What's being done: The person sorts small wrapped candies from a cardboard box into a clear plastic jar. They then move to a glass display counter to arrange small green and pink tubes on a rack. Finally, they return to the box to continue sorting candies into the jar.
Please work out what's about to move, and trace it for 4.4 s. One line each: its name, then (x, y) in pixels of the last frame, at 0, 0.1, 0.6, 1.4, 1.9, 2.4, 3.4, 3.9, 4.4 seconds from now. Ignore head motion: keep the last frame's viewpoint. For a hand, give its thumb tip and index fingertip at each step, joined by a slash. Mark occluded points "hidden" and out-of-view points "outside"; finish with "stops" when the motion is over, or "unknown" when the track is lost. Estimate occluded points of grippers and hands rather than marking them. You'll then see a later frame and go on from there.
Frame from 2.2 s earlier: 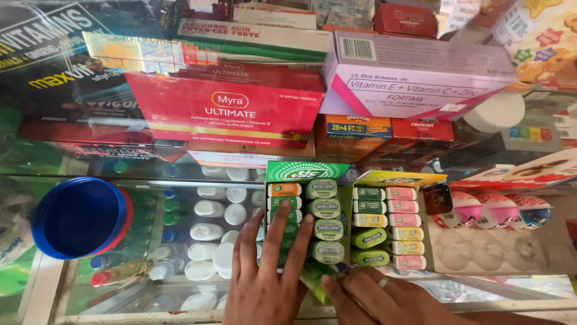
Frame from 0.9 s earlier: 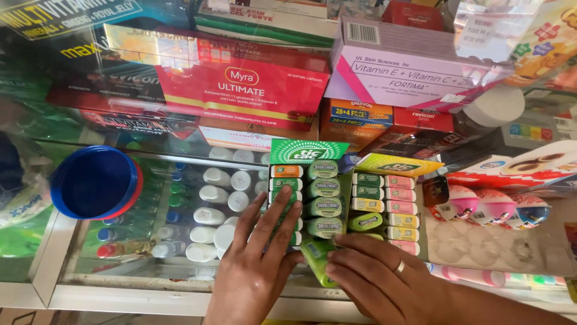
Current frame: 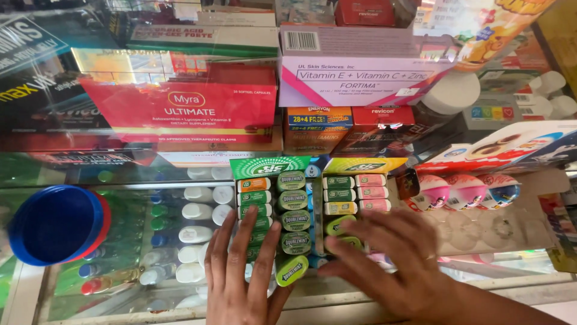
lime green Doublemint tin: (292, 270) (295, 267) (324, 293) (346, 254) (350, 238) (355, 240) (345, 255) (363, 248) (365, 245)
lime green Doublemint tin: (341, 225) (341, 225) (341, 225) (356, 231) (362, 238) (356, 233) (342, 222) stops
lime green Doublemint tin: (348, 243) (348, 243) (348, 243) (379, 252) (378, 240) (372, 234) (360, 221) stops
left hand: (296, 275)/(274, 226) (301, 269)/(276, 232) (307, 303)/(303, 291) (348, 269)/(341, 255) (347, 257)/(346, 217) (340, 254)/(349, 218) (340, 262)/(337, 238) (336, 264)/(344, 247) (331, 275)/(336, 251)
right hand: (325, 263)/(331, 238) (351, 248)/(367, 216) (357, 252)/(343, 224) (427, 255)/(375, 230) (398, 247)/(361, 218) (377, 259)/(369, 226) (385, 268)/(385, 228) (372, 256)/(368, 230) (365, 251)/(372, 230)

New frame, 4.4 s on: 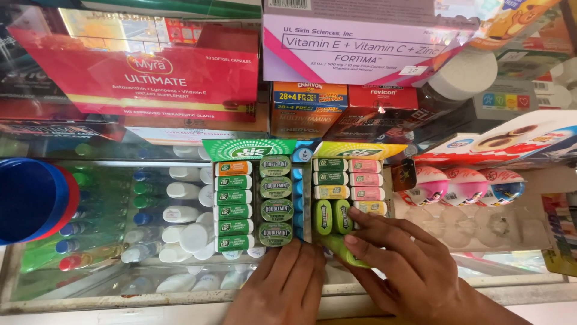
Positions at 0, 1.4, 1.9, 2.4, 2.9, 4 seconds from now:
lime green Doublemint tin: (343, 250) (332, 266) (332, 266) hidden hidden hidden
left hand: (306, 278)/(314, 253) outside outside outside outside outside
right hand: (345, 256)/(352, 235) (399, 319)/(412, 305) outside outside outside outside

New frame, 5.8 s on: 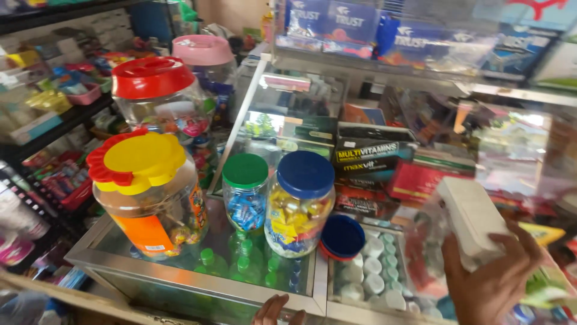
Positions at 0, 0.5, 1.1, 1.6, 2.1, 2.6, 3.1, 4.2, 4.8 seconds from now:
clear round jar with brown label: outside outside outside outside outside outside outside outside (59, 233)
small bunch of wrapped candies: hidden hidden hidden hidden hidden hidden hidden (105, 248) (95, 206)
left hand: (300, 313)/(292, 306) outside outside outside outside/(31, 311) (65, 317)/(47, 304) (49, 304)/(29, 294) outside (31, 236)/(33, 228)

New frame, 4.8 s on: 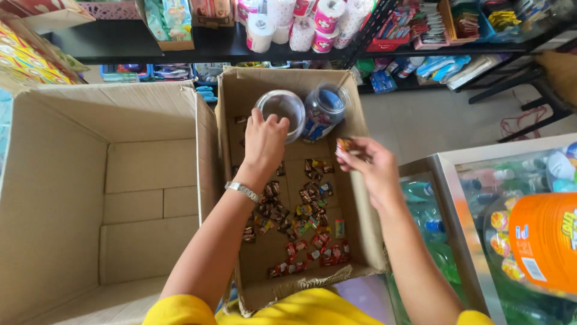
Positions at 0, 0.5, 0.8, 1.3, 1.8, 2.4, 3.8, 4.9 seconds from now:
clear round jar with brown label: (279, 117) (271, 122) (274, 141) (274, 141) (274, 141) (272, 145) (223, 218) (223, 218)
handful of brown wrapped candies: hidden hidden (276, 177) (299, 222) (297, 134) (282, 153) (242, 209) (245, 196)
left hand: (274, 132)/(280, 124) (269, 140)/(272, 128) (256, 191)/(236, 172) (254, 187)/(245, 171) (258, 223)/(250, 221) (275, 230)/(270, 231) (237, 223)/(233, 223) (214, 204)/(214, 184)
right hand: (345, 154)/(346, 141) (301, 152)/(310, 140) (275, 189)/(275, 170) (292, 227)/(291, 219) (286, 129)/(289, 127) (273, 154)/(275, 150) (239, 219)/(236, 208) (249, 197)/(250, 186)

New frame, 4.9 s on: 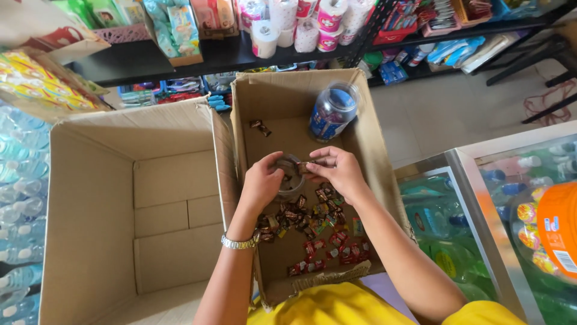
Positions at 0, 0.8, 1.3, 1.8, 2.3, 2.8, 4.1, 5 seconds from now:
handful of brown wrapped candies: hidden hidden (304, 211) (348, 185) (342, 165) (342, 147) hidden hidden
left hand: (279, 170)/(277, 154) (293, 167)/(273, 155) (310, 280)/(302, 284) (340, 307)/(327, 309) (339, 294)/(324, 294) (338, 288)/(323, 289) (298, 228)/(291, 226) (288, 227)/(285, 224)
right hand: (311, 165)/(311, 156) (297, 215)/(297, 193) (308, 219)/(299, 211) (336, 185)/(332, 189) (326, 158)/(320, 154) (332, 137)/(325, 143) (342, 161)/(341, 154) (310, 227)/(300, 216)

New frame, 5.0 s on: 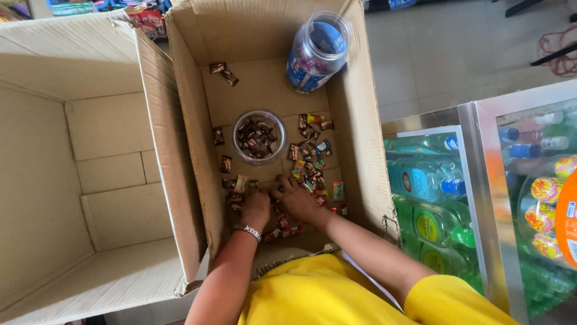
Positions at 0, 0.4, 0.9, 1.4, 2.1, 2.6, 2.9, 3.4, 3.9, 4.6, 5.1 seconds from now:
handful of brown wrapped candies: hidden (282, 193) (309, 158) (287, 138) (279, 138) hidden hidden hidden hidden hidden hidden
handful of brown wrapped candies: hidden hidden hidden hidden hidden (275, 178) (260, 152) hidden hidden hidden hidden
handful of brown wrapped candies: hidden hidden hidden hidden hidden hidden hidden (302, 162) (320, 143) (291, 170) (305, 184)
left hand: (262, 195)/(260, 191) (266, 202)/(265, 202) (276, 218)/(273, 214) (269, 189)/(271, 179) (287, 205)/(285, 202) (280, 187)/(269, 184) (260, 159)/(254, 150) (248, 154)/(233, 139) (235, 202)/(237, 206) (277, 224)/(271, 227) (284, 216)/(275, 214)
right hand: (282, 204)/(272, 191) (283, 201)/(277, 192) (305, 155)/(302, 148) (282, 136)/(282, 126) (278, 143)/(270, 124) (317, 141)/(313, 131) (297, 179)/(295, 164) (296, 165)/(295, 158) (318, 147)/(315, 135) (288, 180)/(290, 170) (289, 191)/(295, 179)

